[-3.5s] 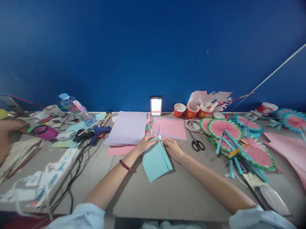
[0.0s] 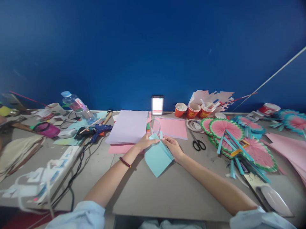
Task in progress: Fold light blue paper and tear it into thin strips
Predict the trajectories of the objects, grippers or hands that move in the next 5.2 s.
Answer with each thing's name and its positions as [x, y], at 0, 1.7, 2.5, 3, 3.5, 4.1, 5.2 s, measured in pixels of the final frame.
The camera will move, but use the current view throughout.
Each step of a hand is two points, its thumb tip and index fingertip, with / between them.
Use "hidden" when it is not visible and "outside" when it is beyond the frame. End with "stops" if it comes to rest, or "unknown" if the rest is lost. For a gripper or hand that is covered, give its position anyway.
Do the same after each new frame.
light blue paper sheet: [158, 158] [158, 156] [158, 155] [157, 154] [157, 150] [159, 139] [155, 131]
right hand: [162, 140]/[163, 142] [162, 140]/[163, 142] [163, 139]/[164, 141] [163, 139]/[165, 142] [164, 138]/[165, 141] [168, 135]/[168, 136] [164, 138]/[165, 140]

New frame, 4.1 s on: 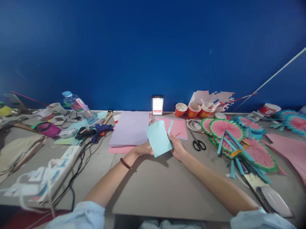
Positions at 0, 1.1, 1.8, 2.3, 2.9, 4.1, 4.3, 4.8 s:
light blue paper sheet: [159, 139] [156, 131] stops
thin light blue paper strip: [170, 127] [172, 131] [170, 131] [170, 132] [171, 134] [171, 133] [171, 134] [171, 136]
left hand: [156, 154]/[166, 142] [163, 139]/[163, 135] [160, 137]/[159, 135] stops
right hand: [168, 134]/[168, 136] [164, 138]/[165, 140] [164, 138]/[166, 141] stops

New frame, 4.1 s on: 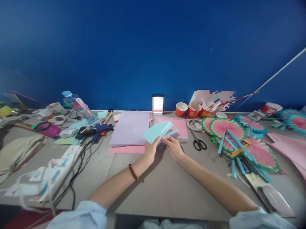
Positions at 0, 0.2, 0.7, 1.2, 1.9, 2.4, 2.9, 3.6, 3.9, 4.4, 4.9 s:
light blue paper sheet: [156, 132] [157, 132] [157, 131] [156, 130] [159, 130] [164, 126] [169, 159] [183, 165] [174, 162] stops
thin light blue paper strip: [172, 133] [172, 134] [171, 136] [168, 135] [176, 127] [172, 137] [160, 168] [161, 165] [161, 164] stops
left hand: [160, 137]/[158, 135] [160, 137]/[158, 135] [160, 136]/[158, 136] [161, 137]/[159, 136] [154, 134]/[154, 135] [157, 132]/[154, 127] [162, 138]/[165, 136] [165, 141]/[163, 143] stops
right hand: [163, 139]/[165, 141] [163, 139]/[166, 141] [163, 138]/[165, 141] [164, 137]/[166, 140] [169, 133]/[172, 136] [162, 140]/[160, 149] [176, 142]/[172, 138] [166, 139]/[166, 142] [164, 139]/[164, 141] stops

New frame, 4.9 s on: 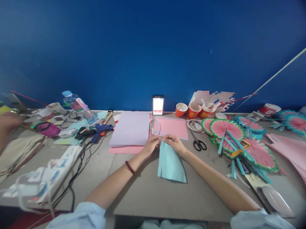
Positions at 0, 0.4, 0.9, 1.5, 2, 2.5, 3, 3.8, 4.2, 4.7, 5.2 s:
light blue paper sheet: [172, 164] [172, 164] [173, 163] [170, 164] [170, 163] [167, 162] [167, 163] [166, 162] [166, 162] [165, 160] [166, 160]
thin light blue paper strip: [160, 163] [159, 163] [160, 162] [156, 162] [157, 160] [154, 155] [154, 156] [154, 154] [155, 154] [154, 151] [156, 150]

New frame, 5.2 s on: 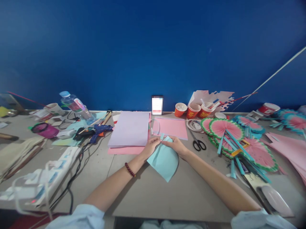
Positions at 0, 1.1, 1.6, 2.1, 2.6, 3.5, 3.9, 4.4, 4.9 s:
light blue paper sheet: [165, 160] [166, 160] [166, 161] [167, 162] [168, 163] [168, 163] [168, 163] [176, 161] [176, 161]
thin light blue paper strip: [155, 151] [156, 150] [156, 151] [156, 152] [157, 152] [157, 147] [158, 147] [161, 146] [163, 146]
left hand: [163, 141]/[158, 144] [163, 140]/[158, 144] [163, 140]/[158, 145] [163, 140]/[159, 145] [164, 142]/[162, 146] [161, 137]/[159, 141] [161, 137]/[162, 140] [163, 140]/[162, 137] [165, 141]/[163, 137]

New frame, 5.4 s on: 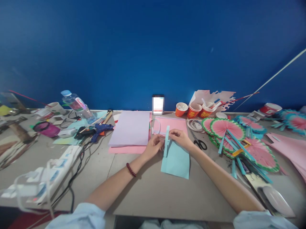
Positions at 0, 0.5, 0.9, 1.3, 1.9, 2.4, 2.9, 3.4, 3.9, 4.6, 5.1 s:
light blue paper sheet: [176, 160] [177, 161] [177, 161] [176, 164] [176, 162] [168, 159] [165, 158] [161, 158] [159, 159] [167, 144] [167, 145]
thin light blue paper strip: [166, 141] [183, 120] [172, 128] stops
left hand: [165, 141]/[164, 139] [172, 157]/[175, 155] [173, 157]/[173, 141] [174, 159]/[172, 139] [168, 145]/[167, 145] [168, 144]/[162, 142] [168, 143]/[168, 140] [166, 144]/[165, 148] [166, 148]/[167, 153] [163, 145]/[163, 150] [165, 148]/[165, 153]
right hand: [169, 135]/[170, 136] [185, 121]/[186, 122] [176, 130]/[174, 129] [171, 143]/[170, 143] [170, 142]/[170, 140] [170, 139]/[169, 135] [170, 138]/[169, 137] [169, 143]/[168, 144] [172, 148]/[171, 148] [175, 141]/[173, 139] [173, 147]/[170, 148]

